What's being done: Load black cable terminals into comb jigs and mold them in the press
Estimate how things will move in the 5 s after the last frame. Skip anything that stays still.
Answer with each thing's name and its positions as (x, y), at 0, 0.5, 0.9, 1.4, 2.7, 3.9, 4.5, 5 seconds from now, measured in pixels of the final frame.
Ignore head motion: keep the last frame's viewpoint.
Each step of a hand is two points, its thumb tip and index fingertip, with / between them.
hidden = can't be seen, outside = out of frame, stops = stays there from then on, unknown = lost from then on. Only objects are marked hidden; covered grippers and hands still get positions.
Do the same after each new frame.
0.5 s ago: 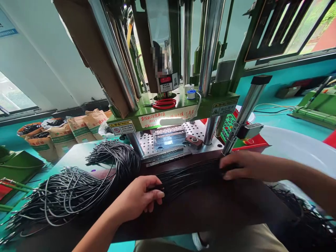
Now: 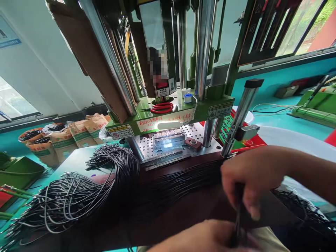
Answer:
metal comb jig bar: (168, 162) (163, 164) (170, 160) (179, 149) (184, 146) (183, 148) (181, 149) (181, 149)
small bunch of black cables with metal terminals: (240, 220) (183, 199) (173, 188) (176, 177) (181, 173) (176, 173) (177, 174) (179, 174)
left hand: outside/(255, 249) (185, 182)/(185, 181) (177, 173)/(174, 172) (174, 163)/(175, 159) (188, 155)/(187, 160) (182, 158)/(181, 158) (179, 160)/(177, 158) (185, 157)/(182, 161)
right hand: (260, 217)/(243, 212) (173, 160)/(171, 160) (183, 166)/(180, 165) (181, 149)/(177, 149) (185, 143)/(184, 150) (185, 146)/(181, 147) (185, 146)/(180, 148) (184, 147)/(179, 150)

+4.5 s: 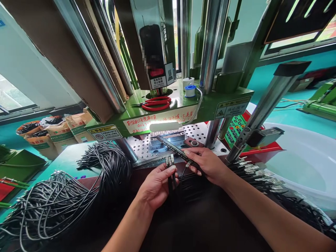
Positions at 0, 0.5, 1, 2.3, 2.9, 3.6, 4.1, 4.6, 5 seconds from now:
metal comb jig bar: (180, 153) (179, 154) (179, 155) (176, 158) (179, 158) (178, 159) (180, 159) stops
left hand: (176, 169)/(174, 165) (184, 165)/(180, 169) (185, 165)/(181, 169) (179, 166)/(178, 169) (165, 167)/(165, 161) (173, 162)/(170, 168) (170, 165)/(170, 162) (172, 164)/(168, 164) (172, 165)/(169, 165)
right hand: (184, 151)/(179, 152) (183, 153)/(177, 154) (182, 154)/(177, 154) (182, 158)/(177, 157) (184, 156)/(180, 155) (183, 159)/(176, 158) (185, 157)/(179, 157) (185, 159)/(179, 159) (185, 160)/(179, 160)

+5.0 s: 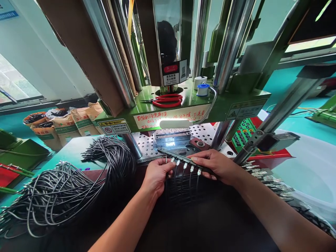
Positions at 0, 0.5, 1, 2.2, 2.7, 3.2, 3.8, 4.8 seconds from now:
metal comb jig bar: (186, 160) (187, 160) (187, 161) (176, 133) stops
small bunch of black cables with metal terminals: (183, 186) (184, 186) (185, 187) (178, 165) stops
left hand: (178, 163)/(174, 163) (173, 163)/(173, 161) (172, 164)/(170, 163) (155, 136)/(157, 139) unknown
right hand: (191, 159)/(184, 159) (193, 159)/(185, 159) (194, 159)/(185, 160) (190, 129)/(191, 131) unknown

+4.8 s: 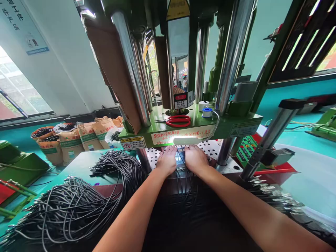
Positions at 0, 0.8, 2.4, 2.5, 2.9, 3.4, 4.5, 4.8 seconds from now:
small bunch of black cables with metal terminals: (184, 181) (183, 182) (182, 186) (182, 186) (182, 186) (182, 186) (166, 198) (164, 204)

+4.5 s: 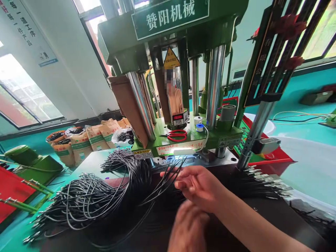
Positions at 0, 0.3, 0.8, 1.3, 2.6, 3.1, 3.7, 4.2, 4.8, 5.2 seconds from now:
small bunch of black cables with metal terminals: (165, 183) (164, 189) (179, 184) stops
small bunch of black cables with metal terminals: hidden hidden hidden hidden hidden hidden hidden hidden (203, 197) (214, 245)
right hand: (181, 177)/(173, 171) (191, 197)/(184, 192) (198, 213)/(192, 214) (194, 214)/(188, 215) (192, 220)/(189, 221) (193, 221)/(189, 221) (190, 218)/(185, 210) (196, 217)/(187, 211) (244, 196)/(231, 191) unknown

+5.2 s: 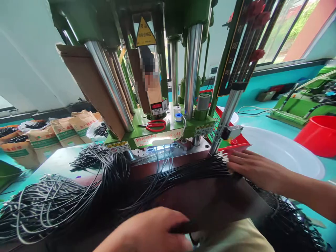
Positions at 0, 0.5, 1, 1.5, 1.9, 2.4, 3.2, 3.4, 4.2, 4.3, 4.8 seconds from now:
metal comb jig bar: hidden (154, 158) (155, 157) (192, 166) (203, 170) (204, 172) (212, 173) (212, 172) (210, 172) (209, 173) (212, 175)
small bunch of black cables with metal terminals: (186, 227) (197, 203) (185, 202) (185, 204) (196, 200) (196, 201) (195, 200) (197, 200) (198, 201) (198, 201) (195, 203)
left hand: (197, 247)/(193, 243) (201, 190)/(201, 188) (185, 187)/(185, 185) (193, 184)/(190, 182) (211, 188)/(207, 192) (211, 189)/(207, 195) (202, 182)/(200, 179) (204, 180)/(201, 183) (212, 183)/(208, 188) (212, 183)/(208, 189) (207, 182)/(204, 182)

